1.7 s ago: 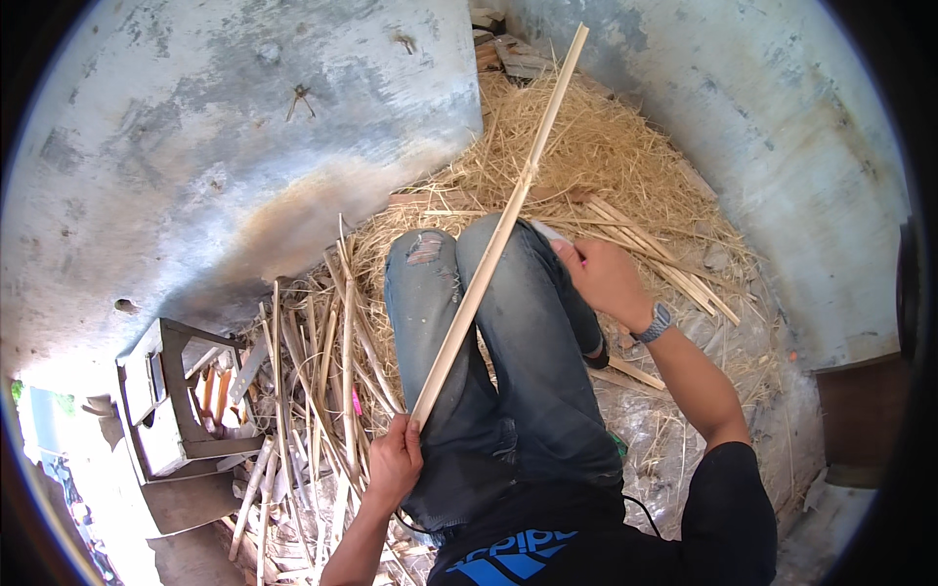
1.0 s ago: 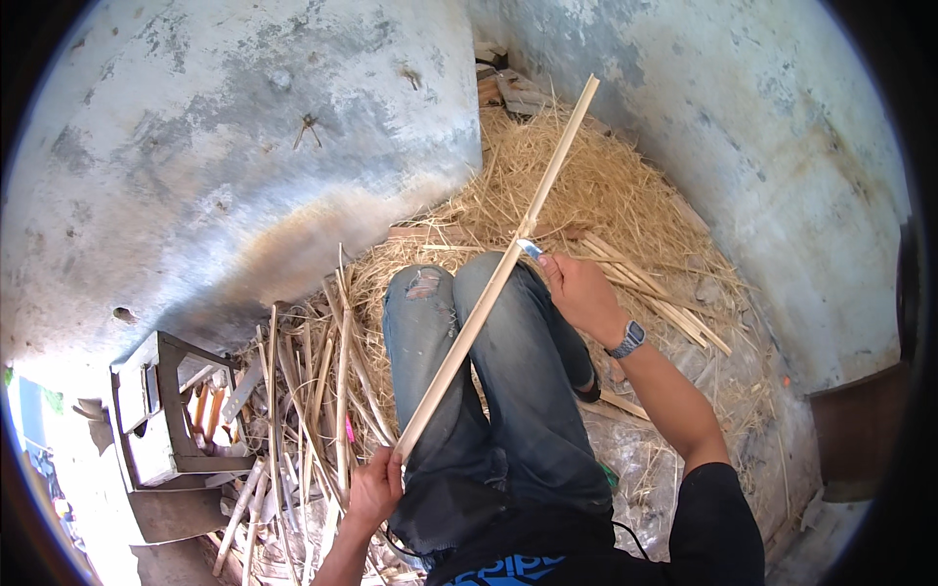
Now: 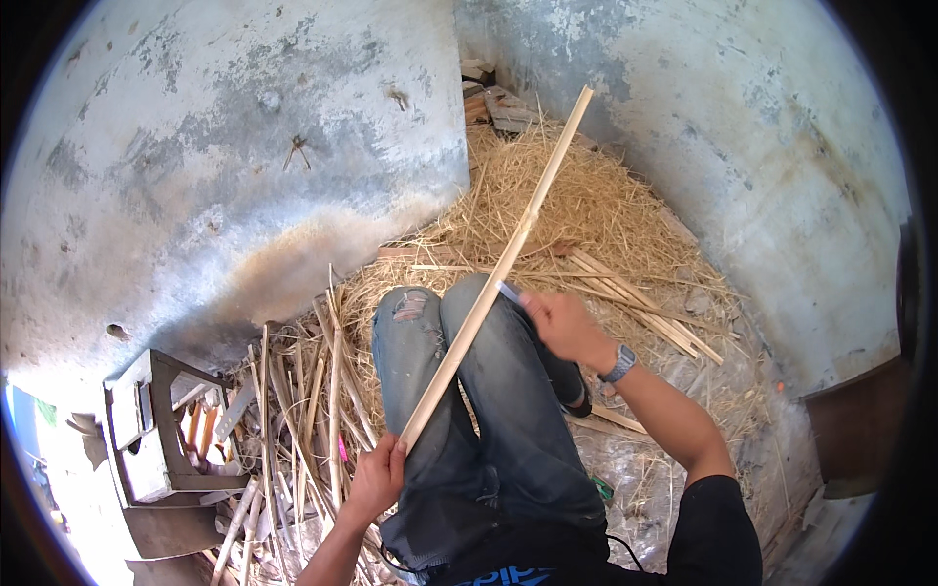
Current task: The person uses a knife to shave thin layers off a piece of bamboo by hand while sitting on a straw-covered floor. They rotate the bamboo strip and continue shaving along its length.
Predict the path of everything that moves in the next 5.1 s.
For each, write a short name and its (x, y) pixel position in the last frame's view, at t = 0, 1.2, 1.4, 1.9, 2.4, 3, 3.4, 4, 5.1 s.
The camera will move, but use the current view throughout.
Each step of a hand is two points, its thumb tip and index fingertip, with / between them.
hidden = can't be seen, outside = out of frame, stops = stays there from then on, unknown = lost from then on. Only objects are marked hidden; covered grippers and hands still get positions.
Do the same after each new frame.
long flat bamboo strip: (501, 270) (499, 259) (506, 256) (499, 261) (494, 283) (495, 289) (495, 287) (495, 290) (482, 250)
small knife with pink handle: (525, 300) (502, 326) (523, 306) (504, 322) (542, 267) (536, 259) (497, 344) (494, 407) (548, 371)
thin bamboo sliver: hidden hidden hidden hidden hidden hidden (493, 307) hidden (499, 388)
left hand: (401, 445)/(398, 454) (415, 433)/(412, 438) (413, 432)/(411, 436) (416, 435)/(414, 439) (410, 447)/(420, 467) (405, 458)/(413, 479) (414, 451)/(422, 471) (450, 396)/(459, 416) (460, 360)/(471, 378)
right hand: (527, 297)/(541, 314) (503, 321)/(521, 336) (518, 302)/(531, 318) (507, 318)/(522, 333) (541, 265)/(555, 291) (531, 259)/(544, 281) (496, 348)/(517, 359) (493, 412)/(519, 422) (516, 392)/(522, 399)

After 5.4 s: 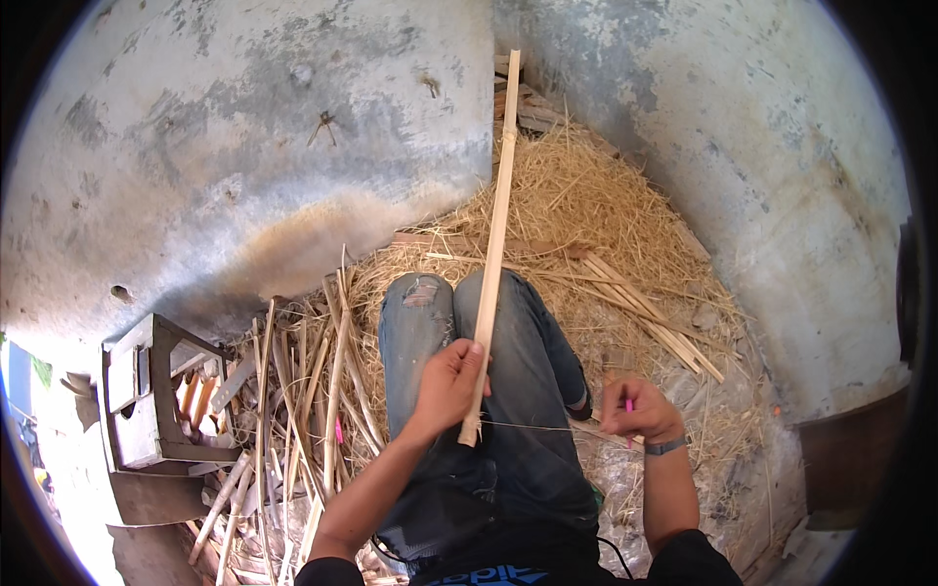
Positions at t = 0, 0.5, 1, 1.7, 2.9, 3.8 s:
long flat bamboo strip: (497, 245) (497, 244) (550, 286) (540, 287) (512, 260) (511, 263)
small knife with pink handle: (629, 401) (683, 400) (613, 296) (574, 274) (520, 389) (514, 404)
thin curled bamboo shaving: hidden hidden hidden hidden (524, 477) (493, 467)
left hand: (479, 342)/(488, 360) (447, 354)/(456, 371) (412, 434)/(406, 445) (423, 435)/(419, 447) (478, 346)/(494, 364) (483, 346)/(492, 365)
right hand: (602, 438)/(599, 431) (677, 375)/(677, 377) (615, 295)/(614, 321) (574, 271)/(580, 298) (517, 392)/(527, 405) (491, 426)/(493, 422)

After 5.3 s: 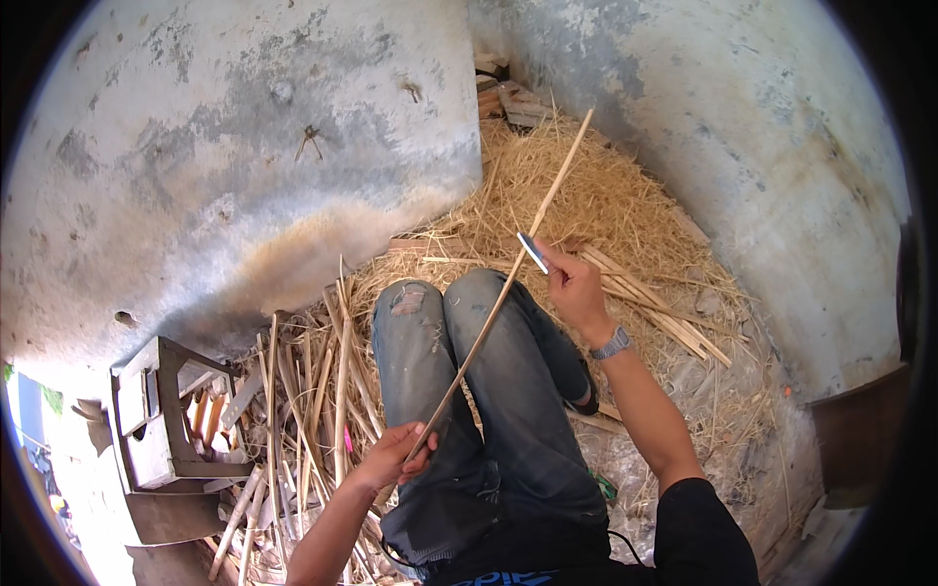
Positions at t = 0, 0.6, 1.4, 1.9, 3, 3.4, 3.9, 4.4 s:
long flat bamboo strip: (504, 290) (502, 299) (505, 269) (506, 265) (511, 262) (519, 285) (520, 283) (540, 298)
small knife with pink handle: (544, 267) (511, 332) (549, 395) (533, 362) (552, 434) (562, 454) (684, 358) (575, 297)
thin bamboo sliver: hidden hidden (502, 333) (505, 337) (538, 368) (503, 396) hidden hidden
left hand: (419, 423)/(431, 446) (453, 393)/(463, 418) (483, 362)/(494, 380) (489, 367)/(497, 377) (491, 360)/(497, 376) (502, 362)/(500, 382) (461, 404)/(460, 419) (410, 442)/(403, 453)
right hand: (548, 266)/(537, 244) (523, 342)/(503, 323) (524, 402)/(525, 388) (500, 361)/(526, 375) (541, 420)/(537, 439) (533, 463)/(540, 478) (662, 353)/(681, 338) (578, 297)/(579, 314)

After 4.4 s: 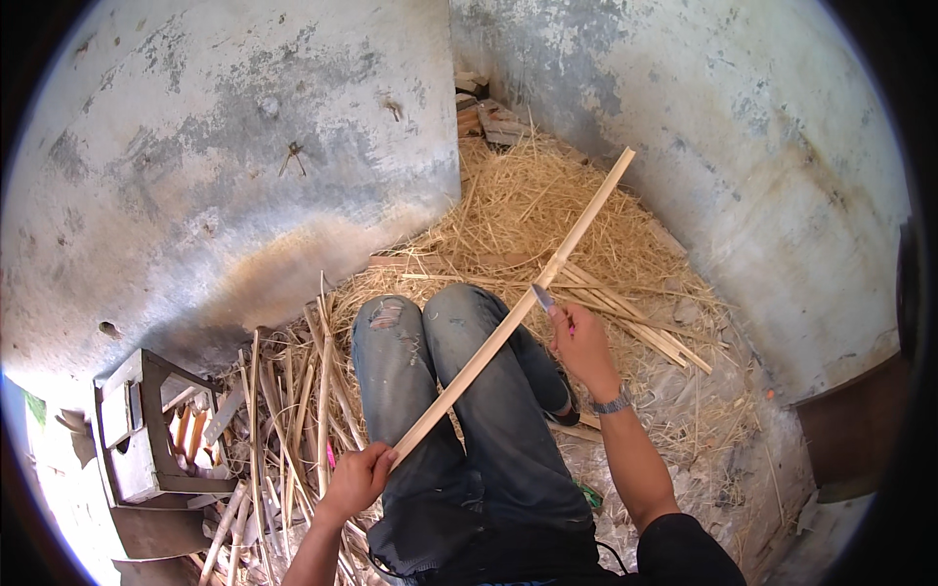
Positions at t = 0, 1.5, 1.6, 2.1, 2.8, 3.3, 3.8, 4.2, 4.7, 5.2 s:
long flat bamboo strip: (519, 311) (502, 291) (503, 291) (512, 322) (497, 316) (505, 307) (498, 327) (491, 329) (491, 313) (494, 305)
small knife with pink handle: (553, 309) (495, 408) (494, 435) (544, 285) (524, 314) (506, 441) (552, 323) (519, 271) (501, 354) (499, 452)
left hand: (394, 453)/(387, 465) (459, 368)/(473, 386) (459, 369)/(473, 387) (463, 398)/(469, 426) (475, 394)/(481, 421) (475, 390)/(481, 418) (465, 418)/(467, 439) (462, 429)/(460, 447) (469, 393)/(471, 420) (469, 377)/(480, 406)
right hand: (555, 309)/(557, 326) (495, 409)/(515, 418) (490, 432)/(513, 441) (544, 284)/(550, 305) (516, 309)/(526, 325) (501, 445)/(523, 450) (547, 319)/(554, 335) (517, 269)/(526, 288) (498, 352)/(510, 368) (498, 452)/(520, 463)

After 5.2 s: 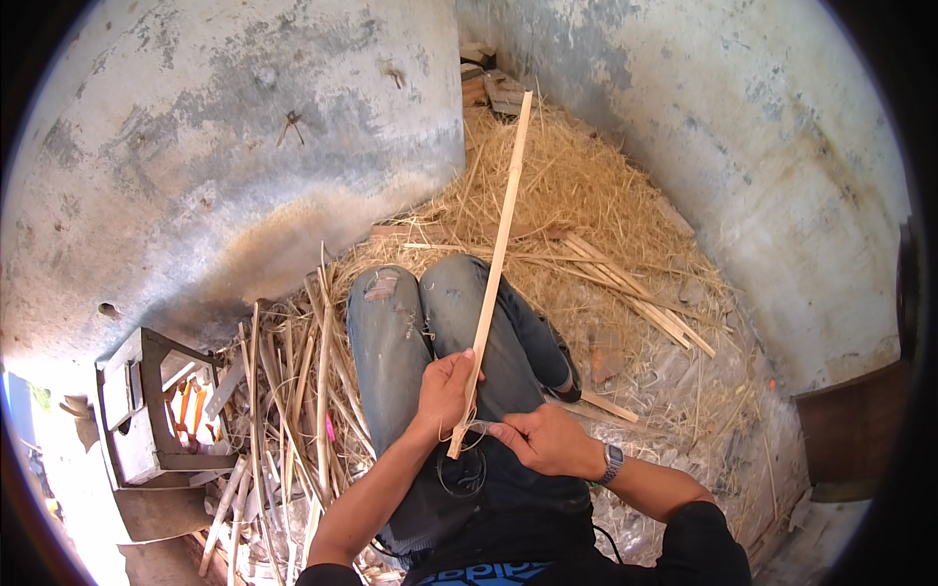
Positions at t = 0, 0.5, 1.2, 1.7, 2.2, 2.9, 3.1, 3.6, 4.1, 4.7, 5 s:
long flat bamboo strip: (495, 275) (514, 293) (493, 263) (487, 261) (487, 258) (494, 291) (496, 289) (496, 291) (494, 289) (498, 287) (496, 279)
small knife with pink handle: (497, 429) (516, 496) (496, 421) (491, 419) (624, 338) (534, 238) (537, 229) (528, 263) (519, 301) (500, 376) (494, 438)
left hand: (468, 350)/(479, 381) (484, 359)/(486, 391) (478, 346)/(470, 374) (474, 341)/(470, 367) (468, 359)/(459, 382) (455, 403)/(447, 418) (458, 402)/(451, 416) (459, 396)/(452, 415) (461, 389)/(453, 410) (460, 366)/(462, 394) (464, 358)/(470, 388)
right hand: (496, 429)/(519, 441) (504, 488)/(537, 490) (475, 431)/(493, 438) (472, 432)/(485, 431) (598, 343)/(615, 338) (538, 232)/(543, 253) (535, 224)/(545, 244) (527, 261)/(537, 281) (516, 296)/(529, 313) (499, 374)/(519, 387) (493, 434)/(513, 444)

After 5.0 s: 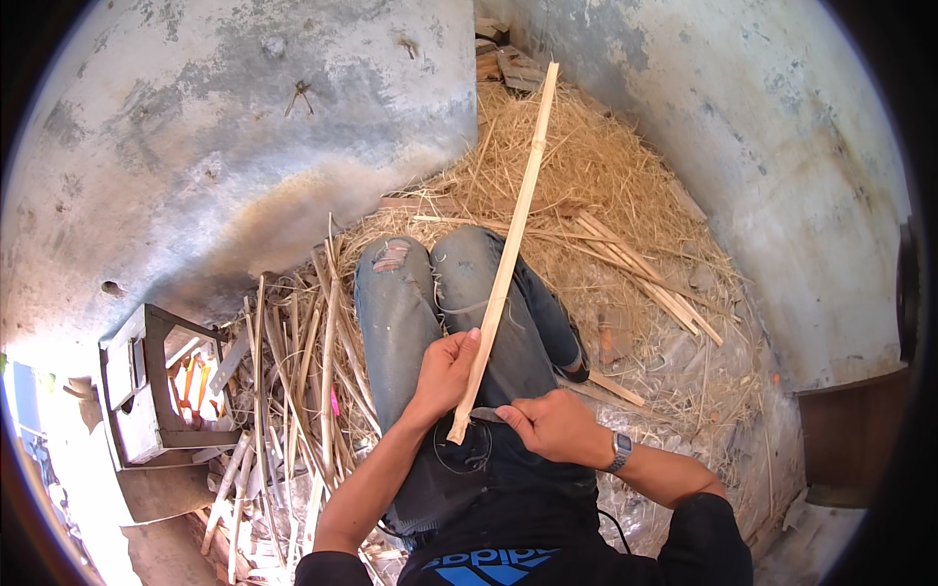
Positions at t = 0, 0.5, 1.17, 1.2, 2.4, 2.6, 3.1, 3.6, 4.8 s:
long flat bamboo strip: (511, 252) (509, 251) (511, 250) (511, 250) (505, 248) (502, 248) (491, 244) (497, 235) (497, 267)
small knife with pink handle: (504, 416) (520, 324) (535, 340) (535, 335) (528, 328) (525, 343) (526, 352) (510, 415) (527, 197)
left hand: (476, 332)/(481, 363) (475, 335)/(483, 360) (481, 338)/(483, 359) (481, 339)/(483, 359) (485, 340)/(483, 360) (482, 338)/(480, 359) (483, 340)/(480, 359) (481, 339)/(478, 361) (461, 359)/(471, 384)
right hand: (503, 412)/(523, 423) (522, 319)/(542, 340) (531, 341)/(550, 359) (535, 332)/(554, 350) (528, 327)/(552, 343) (522, 346)/(546, 360) (525, 347)/(549, 358) (510, 416)/(538, 418) (525, 195)/(538, 217)

